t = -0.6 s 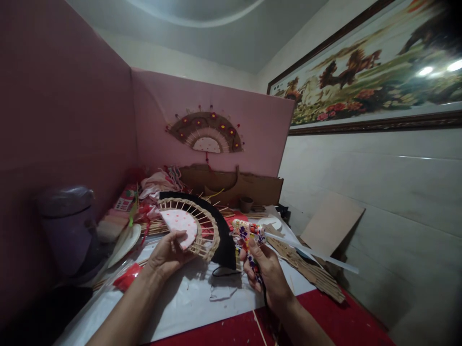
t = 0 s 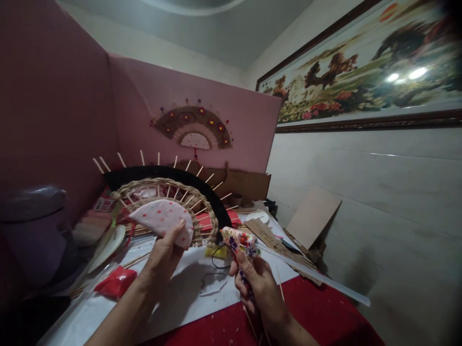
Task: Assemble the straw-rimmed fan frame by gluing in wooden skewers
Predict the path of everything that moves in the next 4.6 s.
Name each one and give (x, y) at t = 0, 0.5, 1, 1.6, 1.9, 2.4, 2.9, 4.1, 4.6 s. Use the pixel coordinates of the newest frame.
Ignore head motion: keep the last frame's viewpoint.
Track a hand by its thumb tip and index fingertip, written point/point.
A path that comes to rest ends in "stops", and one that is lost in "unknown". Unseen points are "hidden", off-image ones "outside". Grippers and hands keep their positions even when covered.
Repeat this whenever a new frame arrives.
floral hot glue gun: (240, 243) (236, 251) (231, 249) (230, 247) (230, 247) (232, 247) (234, 246) (230, 248) (228, 251)
right hand: (239, 251)/(233, 273) (238, 256)/(228, 273) (236, 252)/(229, 267) stops

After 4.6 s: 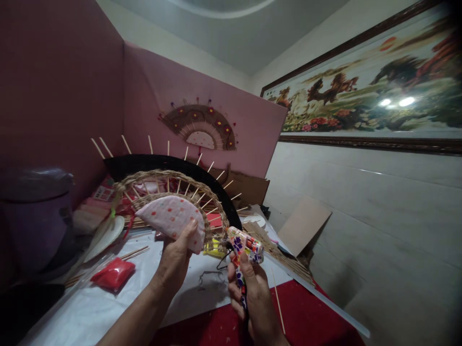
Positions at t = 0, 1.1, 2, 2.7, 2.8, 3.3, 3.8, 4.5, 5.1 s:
floral hot glue gun: (245, 246) (299, 254) (283, 263) stops
wooden skewer: (280, 309) (280, 309) hidden (248, 249) (240, 248) (233, 242) (229, 240) (231, 245) (230, 248)
right hand: (242, 252)/(232, 263) (295, 262)/(298, 257) (286, 292)/(276, 286) (249, 258)/(245, 272) (240, 252)/(239, 267) (230, 241)/(232, 256) (227, 242)/(228, 256) (231, 246)/(227, 256) (228, 247)/(229, 261)

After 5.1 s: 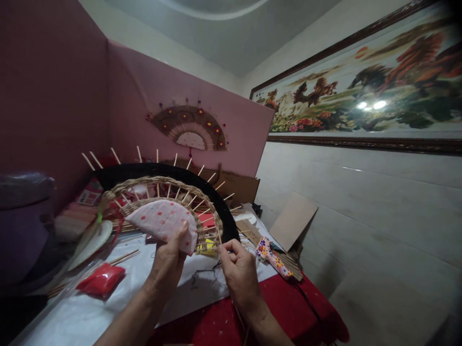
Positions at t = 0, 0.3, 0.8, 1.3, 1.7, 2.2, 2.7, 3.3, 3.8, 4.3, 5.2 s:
wooden skewer: (221, 245) (224, 257) (226, 265) (225, 268) (225, 270) (225, 275) (225, 279) (228, 268) (229, 259) (225, 260) (226, 256)
right hand: (220, 245)/(221, 258) (218, 245)/(222, 255) (218, 244)/(222, 254) (218, 245)/(221, 257) (222, 248)/(220, 260) (220, 253)/(223, 264) (220, 256)/(221, 270) (224, 263)/(227, 278) (226, 259)/(228, 272) stops

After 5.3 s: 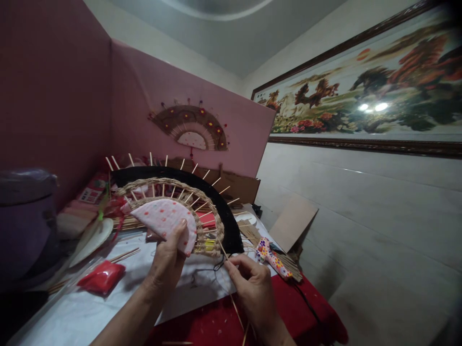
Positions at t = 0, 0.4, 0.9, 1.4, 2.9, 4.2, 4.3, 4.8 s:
straw-rimmed fan frame with black band: (173, 203) (172, 202) (177, 203) (184, 211) (148, 197) stops
floral hot glue gun: (270, 256) (270, 256) (270, 256) (270, 256) (268, 251) (271, 245) (270, 245) (268, 241)
wooden skewer: (227, 256) (229, 263) (244, 248) (249, 249) hidden (253, 240) (253, 241) (250, 238)
left hand: (187, 222)/(183, 219) (186, 222)/(184, 219) (191, 222)/(191, 219) (200, 235)/(199, 225) (193, 224)/(189, 218) stops
right hand: (227, 262)/(224, 272) (230, 272)/(227, 282) (243, 252)/(241, 264) (239, 246)/(238, 244) (269, 256)/(275, 251) (274, 252)/(270, 243) (273, 252)/(269, 245) unknown

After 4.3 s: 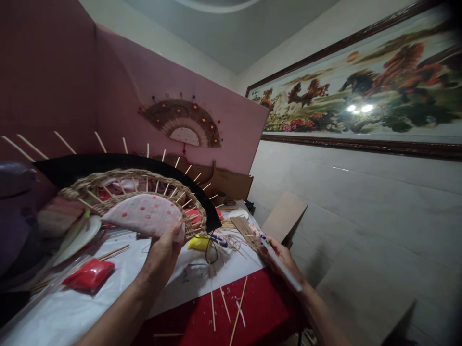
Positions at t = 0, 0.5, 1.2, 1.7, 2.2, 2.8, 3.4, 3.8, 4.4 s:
straw-rimmed fan frame with black band: (135, 195) (136, 195) (134, 196) (135, 195) (136, 194) (125, 196) (142, 207) (145, 215) (152, 219)
floral hot glue gun: (260, 239) (258, 235) (255, 229) (257, 232) (257, 234) (258, 238) (265, 250) (263, 249) (267, 249)
wooden skewer: (244, 235) (241, 232) (237, 228) (237, 228) (237, 229) (237, 232) (239, 242) stops
left hand: (183, 219)/(176, 210) (182, 219)/(177, 213) (180, 219)/(177, 213) (181, 219)/(176, 214) (182, 219)/(176, 214) (177, 217)/(172, 211) (174, 219)/(179, 218) (172, 224)/(169, 228) (232, 242)/(229, 246)

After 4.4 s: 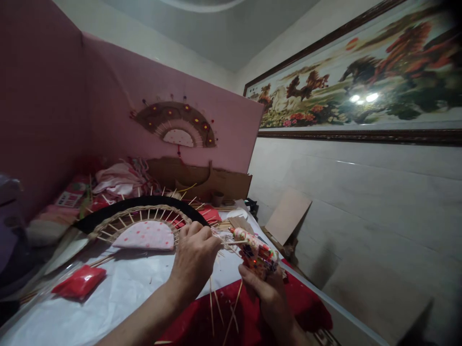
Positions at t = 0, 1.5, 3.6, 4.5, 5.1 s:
straw-rimmed fan frame with black band: (143, 225) (143, 225) (134, 212) (126, 214) (125, 215)
floral hot glue gun: (258, 253) (260, 241) hidden (225, 253) (226, 253)
left hand: (223, 245)/(221, 250) (192, 244)/(189, 241) (180, 241)/(173, 238) (183, 245)/(174, 236) (184, 245)/(175, 235)
right hand: (239, 267)/(245, 271) (249, 250)/(250, 257) unknown

